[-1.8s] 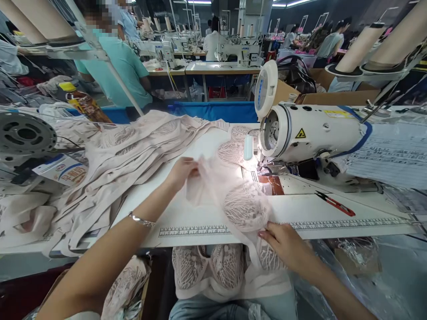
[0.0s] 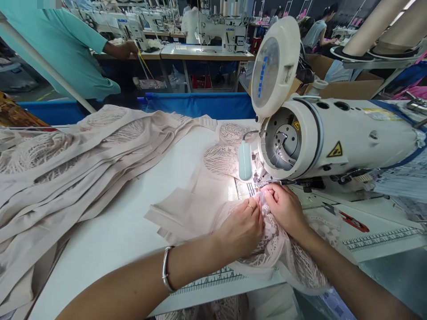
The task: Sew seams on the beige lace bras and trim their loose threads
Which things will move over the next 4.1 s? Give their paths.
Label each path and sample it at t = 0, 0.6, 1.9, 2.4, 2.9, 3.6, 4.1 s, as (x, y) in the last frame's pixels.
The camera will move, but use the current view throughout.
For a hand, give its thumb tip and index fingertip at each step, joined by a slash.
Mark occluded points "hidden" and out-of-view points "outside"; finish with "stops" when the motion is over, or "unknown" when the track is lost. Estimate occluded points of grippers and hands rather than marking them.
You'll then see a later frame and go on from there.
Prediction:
beige lace bra: (279, 238) (278, 235) (278, 245) (278, 245) (279, 243) (269, 230) (268, 226)
left hand: (264, 222)/(262, 209) (263, 219)/(262, 199) (263, 215)/(260, 193) (262, 214)/(258, 190) (257, 222)/(264, 208) (259, 218)/(249, 206) (256, 211)/(256, 214)
right hand: (265, 191)/(263, 194) (274, 190)/(279, 201) (266, 197)/(259, 190) (266, 196)/(258, 189) (270, 198)/(261, 194) (269, 199)/(265, 196) (275, 206)/(280, 211)

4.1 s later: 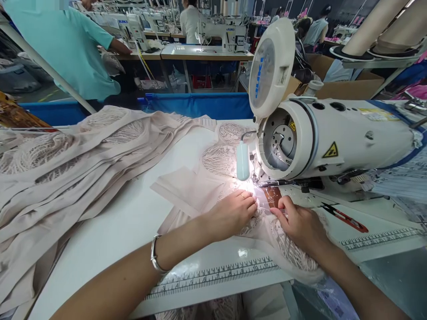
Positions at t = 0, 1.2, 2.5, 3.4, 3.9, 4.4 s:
beige lace bra: (266, 226) (267, 220) (268, 212) (265, 204) (266, 200) (266, 200)
beige lace bra: (222, 153) (222, 153) (222, 153) (222, 153) (220, 146) (171, 145)
red thread snips: (346, 219) (346, 219) (346, 219) (346, 219) (345, 216) (356, 229)
left hand: (254, 211)/(254, 214) (263, 223)/(255, 202) (262, 218)/(256, 198) (260, 210)/(252, 195) (211, 150)/(207, 143) (142, 127)/(150, 119)
right hand: (273, 206)/(278, 211) (274, 198)/(259, 194) (281, 200)/(259, 193) (278, 194)/(260, 192) (343, 213)/(333, 208) (347, 226)/(337, 227)

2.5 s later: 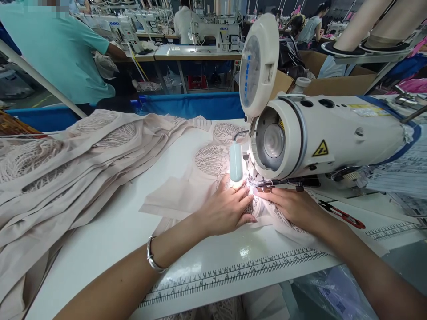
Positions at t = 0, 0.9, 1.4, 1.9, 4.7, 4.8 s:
beige lace bra: (264, 212) (262, 204) (262, 200) stops
beige lace bra: (216, 152) (216, 152) (213, 147) (160, 149) outside hidden
red thread snips: (343, 214) (343, 214) (341, 214) (353, 229) outside outside
left hand: (258, 218)/(252, 199) (256, 210)/(248, 196) (205, 151)/(202, 145) (131, 130)/(140, 122) unknown
right hand: (277, 199)/(255, 193) (274, 193)/(257, 192) (339, 210)/(329, 205) (343, 224)/(333, 224) outside outside

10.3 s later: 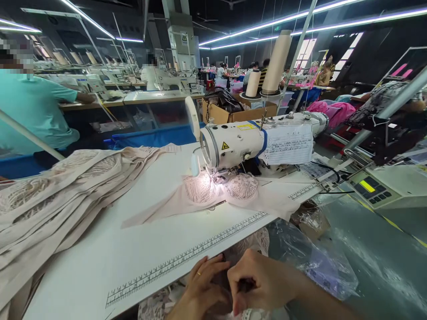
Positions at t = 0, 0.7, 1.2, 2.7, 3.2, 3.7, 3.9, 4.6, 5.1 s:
beige lace bra: (247, 314) (215, 319) outside (244, 314) (235, 296) (232, 296) outside (211, 303) (217, 308)
red thread snips: hidden (243, 263) (242, 263) (263, 289) (259, 292) (255, 274) (262, 287) (255, 293) (260, 283)
left hand: outside/(226, 305) (205, 284)/(197, 302) outside/(202, 319) (244, 309)/(236, 291) (231, 297)/(225, 298) (219, 291)/(219, 286) (223, 302)/(219, 299) (190, 289)/(191, 291) (199, 315)/(202, 304)
right hand: outside/(243, 309) (227, 281)/(240, 285) (230, 284)/(243, 289) (238, 297)/(249, 314) (245, 269)/(249, 286) (239, 282)/(238, 276) (245, 302)/(254, 304) (235, 292)/(244, 301) (243, 279)/(242, 287)

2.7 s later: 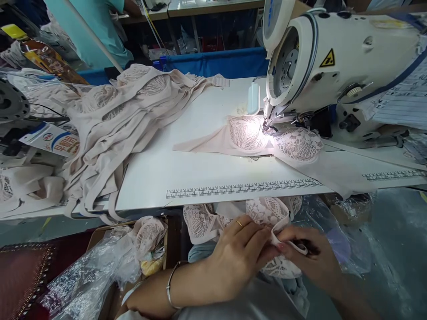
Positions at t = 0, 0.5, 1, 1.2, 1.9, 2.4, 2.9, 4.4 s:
beige lace bra: (279, 253) (269, 236) (266, 235) (264, 252) (246, 231) (250, 236) (252, 227) (277, 245)
red thread snips: (306, 246) (296, 245) (292, 229) (299, 242) (291, 244) (296, 238) (316, 233) (296, 236)
left hand: (280, 250)/(275, 235) (265, 235)/(260, 234) (257, 227)/(258, 223) (259, 236)/(256, 233) (230, 215)/(230, 216) (238, 236)/(240, 229) (226, 212)/(224, 212) (281, 238)/(277, 242)
right hand: (275, 240)/(280, 254) (284, 222)/(283, 235) (273, 228)/(272, 223) (276, 244)/(283, 249) (269, 233)/(275, 243) (276, 227)/(274, 232) (293, 229)/(294, 234) (277, 231)/(280, 239)

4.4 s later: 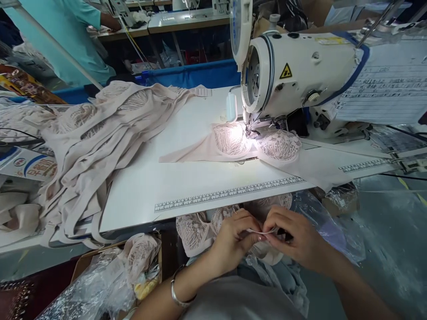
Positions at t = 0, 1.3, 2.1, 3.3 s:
beige lace bra: (266, 246) (264, 240) (263, 240) (249, 229)
red thread snips: (283, 234) (278, 222) (277, 210) (323, 216)
left hand: (268, 238)/(265, 243) (268, 221)/(266, 228) (267, 221)/(262, 223) (223, 223)/(216, 224)
right hand: (265, 232)/(268, 239) (269, 217)/(264, 223) (273, 209)/(268, 218) (298, 209)/(297, 214)

